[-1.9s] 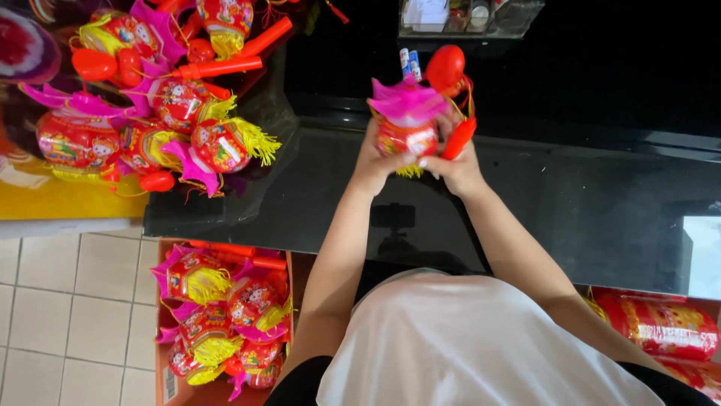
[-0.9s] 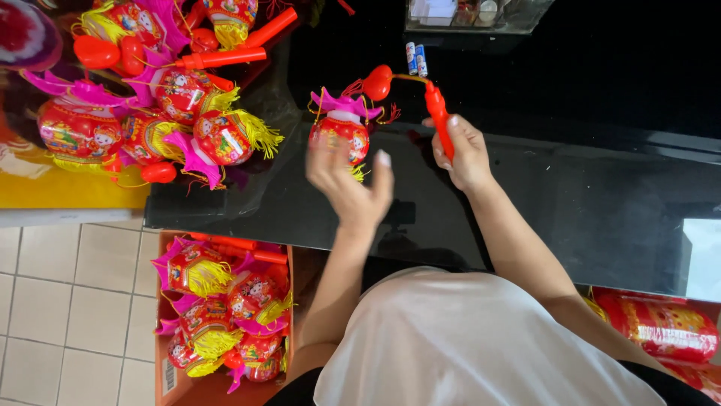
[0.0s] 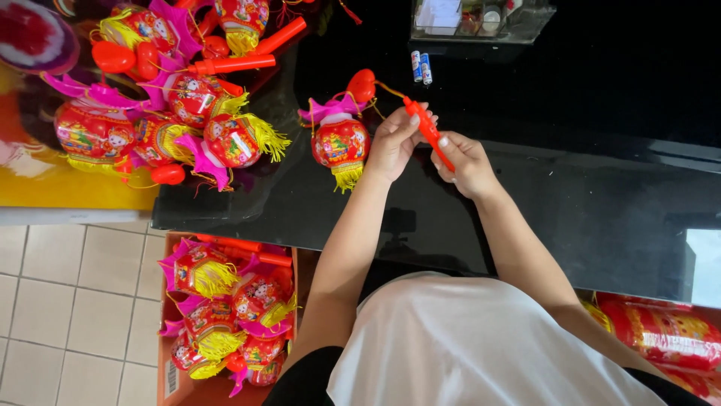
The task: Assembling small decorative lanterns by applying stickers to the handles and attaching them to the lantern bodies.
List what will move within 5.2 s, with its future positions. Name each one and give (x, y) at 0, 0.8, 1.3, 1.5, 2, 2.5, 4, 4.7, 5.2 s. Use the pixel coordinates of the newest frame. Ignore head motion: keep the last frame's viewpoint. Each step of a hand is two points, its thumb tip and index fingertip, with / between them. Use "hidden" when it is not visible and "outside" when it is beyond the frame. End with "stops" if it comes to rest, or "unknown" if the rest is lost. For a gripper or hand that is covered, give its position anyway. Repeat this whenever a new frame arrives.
red plastic handle tube: (434, 139) (436, 127) (434, 127) (431, 128) (426, 130) (409, 111) (399, 122) stops
left hand: (418, 117)/(425, 103) (406, 116)/(408, 105) (401, 113)/(405, 104) (402, 114)/(406, 105) (402, 114)/(404, 104) (399, 109)/(408, 117) (386, 111)/(396, 122) stops
right hand: (442, 139)/(426, 141) (460, 129)/(447, 128) (446, 138)/(454, 132) (456, 131)/(451, 126) (447, 135)/(435, 133) (412, 137)/(412, 128) (411, 69)/(402, 72) (412, 76)/(419, 55) (434, 78)/(417, 53)

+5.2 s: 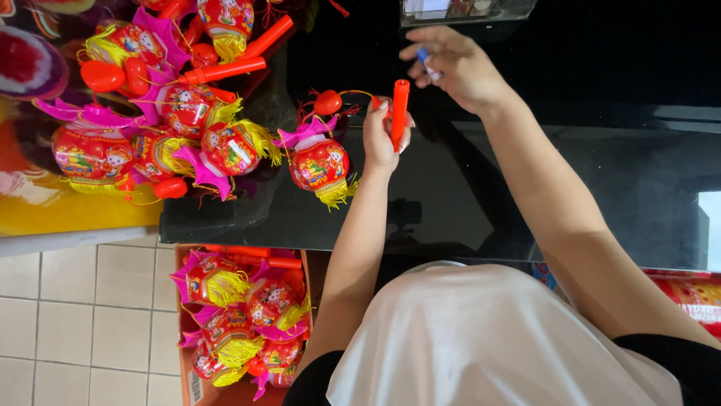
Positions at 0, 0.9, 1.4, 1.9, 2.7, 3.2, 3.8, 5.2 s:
red plastic handle tube: (399, 115) (402, 116) (402, 111) (410, 146) (404, 125) (414, 121) stops
blue and white battery: (428, 63) (417, 69) (404, 75) hidden hidden hidden hidden hidden
left hand: (385, 105)/(392, 111) (388, 105)/(398, 110) (384, 98)/(397, 104) (402, 87)/(401, 86) (376, 92)/(385, 79) (386, 98)/(385, 92) (392, 100)/(389, 85) (400, 99)/(396, 86)
right hand: (429, 64)/(409, 39) (406, 78)/(405, 53) (393, 117)/(398, 70) (401, 114)/(400, 95) (403, 130)/(405, 118) (408, 124)/(413, 109) (409, 125)/(419, 113) (405, 128)/(410, 117)

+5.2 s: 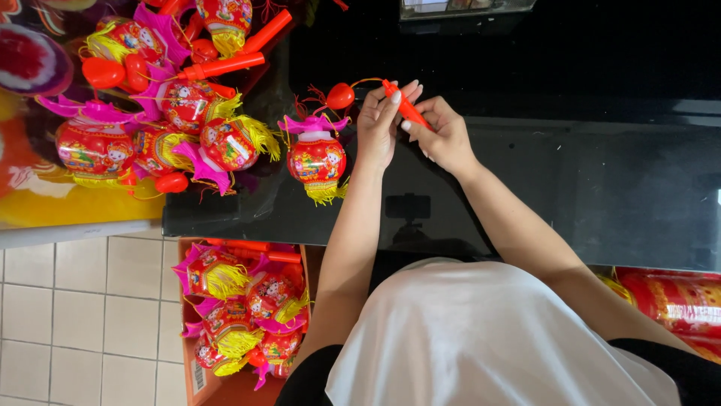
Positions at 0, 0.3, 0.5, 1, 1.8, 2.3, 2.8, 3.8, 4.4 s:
red lantern with pink top and yellow tassel: (317, 159) (317, 159) (317, 159) (317, 159) (317, 159) (318, 130) (323, 129) (376, 132) (377, 131)
red plastic handle tube: (413, 115) (417, 122) (415, 114) (413, 121) (414, 125) (425, 106) (433, 103) (446, 101) (446, 101)
left hand: (401, 94)/(398, 81) (401, 95)/(401, 85) (401, 96)/(399, 86) (399, 95)/(401, 88) (399, 100)/(404, 91) (361, 131)/(309, 108) (347, 150)/(308, 110) (356, 143)/(364, 117) (358, 141)/(366, 118)
right hand: (406, 124)/(411, 112) (419, 107)/(407, 122) (408, 119)/(415, 107) (418, 110)/(409, 118) (423, 108)/(402, 114) (424, 103)/(413, 117) (433, 98)/(422, 120) (459, 86)/(437, 121) (455, 85)/(436, 121)

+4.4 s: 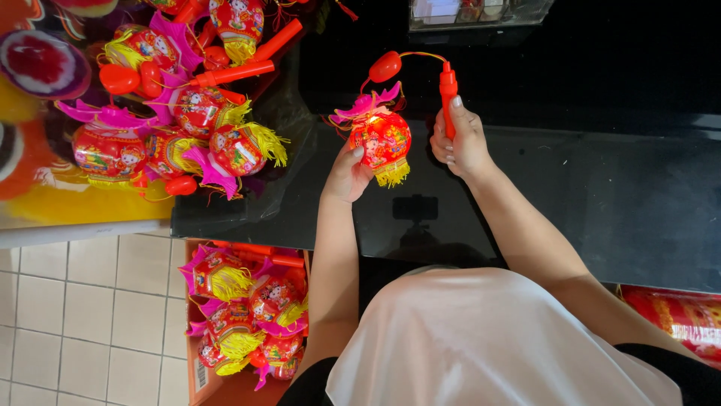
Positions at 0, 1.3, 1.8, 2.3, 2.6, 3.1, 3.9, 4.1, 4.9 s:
red lantern with pink top and yellow tassel: (381, 139) (392, 165) (381, 161) (368, 164) (343, 166) (331, 175) stops
red plastic handle tube: (451, 112) (449, 166) (446, 155) (448, 153) (440, 136) (446, 149) (441, 123) (429, 119) (439, 132)
left hand: (361, 149)/(370, 125) (388, 213)/(383, 184) (380, 216)/(369, 183) (348, 165)/(354, 146) (325, 161)/(313, 168) (425, 117)/(431, 106) (414, 105)/(413, 95) (406, 102)/(405, 95) (400, 102)/(406, 95)
right hand: (459, 96)/(440, 131) (451, 189)/(435, 196) (445, 175)/(436, 173) (455, 127)/(423, 136) (444, 115)/(431, 145) (442, 123)/(425, 132) (436, 130)/(436, 112) (444, 125)/(440, 131) (436, 138)/(440, 124)

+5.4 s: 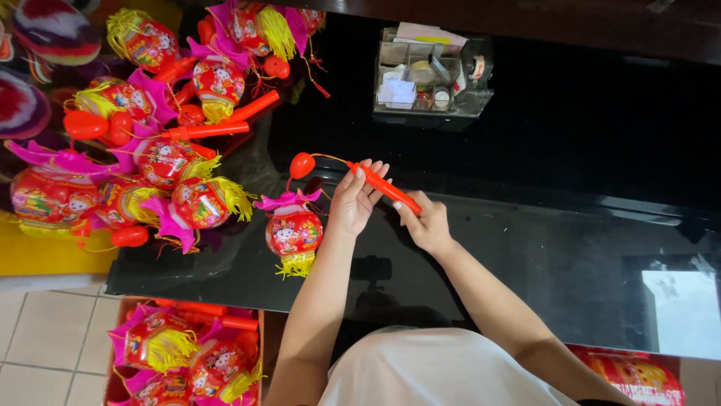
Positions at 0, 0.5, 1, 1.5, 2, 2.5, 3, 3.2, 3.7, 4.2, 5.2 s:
red plastic handle tube: (394, 194) (381, 226) (397, 197) (374, 209) (374, 166) (382, 162) (380, 143) (380, 137) (406, 176) (373, 189) (377, 183)
blue and white battery: hidden hidden hidden hidden hidden (373, 168) (372, 157) (372, 153) (371, 143) stops
blue and white battery: hidden hidden hidden hidden (370, 199) (368, 190) (368, 176) (368, 170) (367, 155) stops
left hand: (361, 169)/(369, 160) (365, 163)/(372, 162) (350, 155)/(360, 155) (364, 157)/(375, 160) (371, 155)/(384, 163) (361, 153)/(374, 152) (352, 163)/(357, 162) (359, 161)/(355, 152) (364, 156)/(368, 165) (340, 154)/(355, 152) (348, 160)/(350, 146)
right hand: (397, 204)/(400, 207) (392, 213)/(380, 200) (397, 204)/(399, 198) (373, 226)/(363, 227) (373, 166)/(376, 132) (369, 179)/(373, 160) (376, 167)/(377, 145) (368, 161)/(363, 134) (414, 174)/(406, 164) (378, 206)/(381, 194) (386, 197)/(396, 192)

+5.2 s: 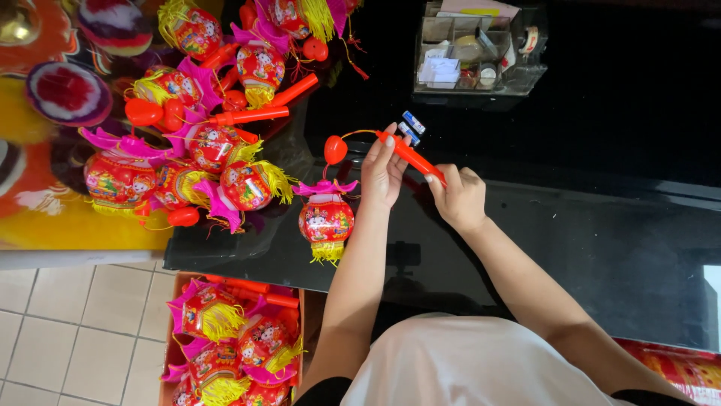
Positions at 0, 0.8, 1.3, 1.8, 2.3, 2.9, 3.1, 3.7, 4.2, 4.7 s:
red plastic handle tube: (419, 162) (422, 162) (420, 163) (423, 165) (423, 162) (425, 162) (425, 162) (427, 161) (424, 156) (424, 149)
left hand: (391, 139)/(392, 125) (392, 138)/(389, 123) (390, 139)/(385, 122) (393, 141)/(388, 124) (391, 142)/(386, 125) (393, 143)/(389, 124) (394, 142)/(389, 124) (398, 143)/(394, 125) (408, 146)/(403, 126) (415, 151)/(404, 120)
right hand: (429, 177)/(439, 171) (428, 174)/(433, 168) (429, 169)/(428, 186) (428, 171)/(427, 188) (428, 172)/(432, 165) (432, 168)/(433, 168) (421, 174)/(432, 159) (433, 166)/(437, 168) (441, 163)/(436, 171) (434, 169)/(431, 149)

